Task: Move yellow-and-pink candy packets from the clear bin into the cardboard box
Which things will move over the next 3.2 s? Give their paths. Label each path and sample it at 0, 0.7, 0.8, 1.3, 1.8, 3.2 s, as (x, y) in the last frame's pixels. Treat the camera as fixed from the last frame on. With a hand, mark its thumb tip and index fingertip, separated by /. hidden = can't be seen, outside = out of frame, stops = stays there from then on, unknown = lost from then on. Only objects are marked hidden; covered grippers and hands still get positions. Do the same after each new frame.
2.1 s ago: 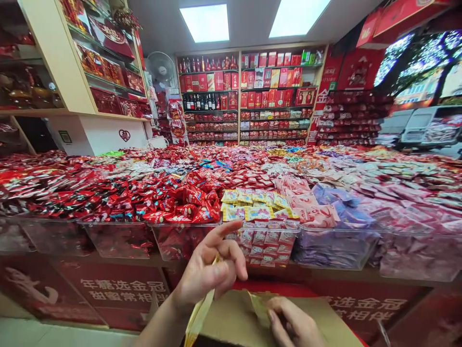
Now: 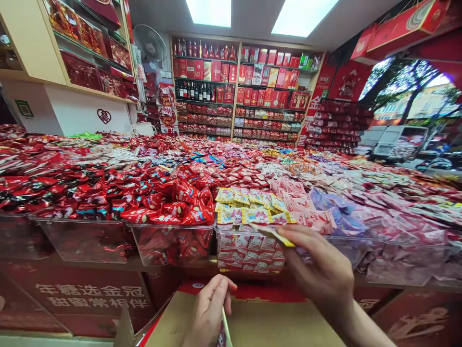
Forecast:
yellow-and-pink candy packet: (273, 234) (239, 197) (239, 197) (241, 196) hidden hidden
yellow-and-pink candy packet: (224, 332) (227, 329) (228, 329) (229, 327) (219, 314) (242, 289)
left hand: (228, 279)/(236, 291) (231, 283)/(236, 298) (231, 283)/(237, 298) (231, 282)/(236, 296) (220, 287)/(221, 287) (241, 294)/(230, 268)
right hand: (286, 248)/(278, 235) (240, 204)/(241, 204) (239, 202)/(241, 202) (239, 200)/(240, 196) (240, 268)/(235, 265) (250, 299)/(246, 298)

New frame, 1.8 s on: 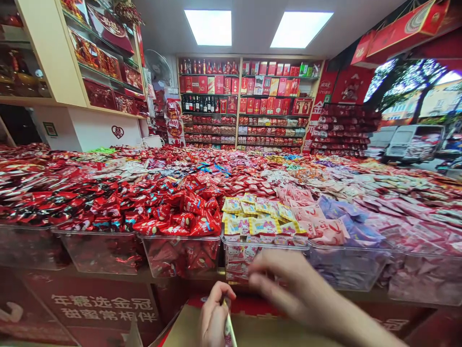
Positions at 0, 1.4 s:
yellow-and-pink candy packet: (230, 330) (253, 303)
left hand: (230, 300)/(231, 300) (252, 308)/(240, 280)
right hand: (250, 280)/(245, 277) (262, 314)/(257, 313)

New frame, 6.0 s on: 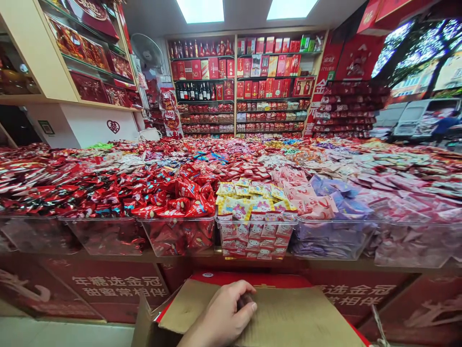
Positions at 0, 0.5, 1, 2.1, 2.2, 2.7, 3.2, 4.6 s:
yellow-and-pink candy packet: hidden hidden (257, 317) (241, 298) (241, 299) (240, 284) (241, 280) (267, 213)
left hand: (254, 305)/(257, 299) (253, 305)/(257, 299) (255, 312)/(261, 282) (236, 275)/(238, 283) (237, 275)/(237, 283) (240, 278)/(241, 281) (234, 272)/(245, 279) (251, 294)/(249, 300)

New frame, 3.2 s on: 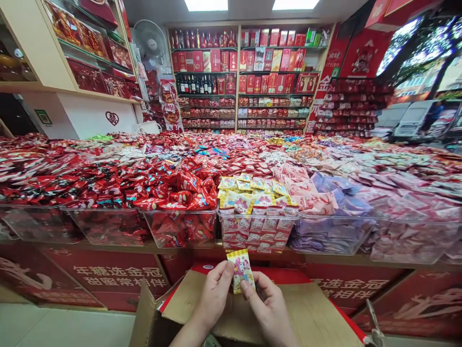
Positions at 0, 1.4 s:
yellow-and-pink candy packet: (241, 270) (269, 206)
left hand: (234, 262)/(244, 269) (250, 283)/(248, 289)
right hand: (244, 284)/(239, 282) (276, 192)/(270, 187)

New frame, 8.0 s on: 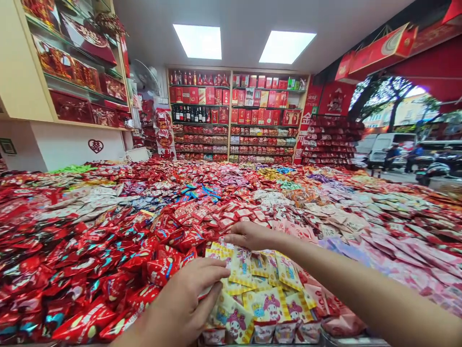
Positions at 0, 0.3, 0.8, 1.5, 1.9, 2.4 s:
right hand: (225, 241)/(240, 247) (236, 236)/(243, 243) (236, 261)/(235, 255) (262, 257)/(247, 241) outside outside

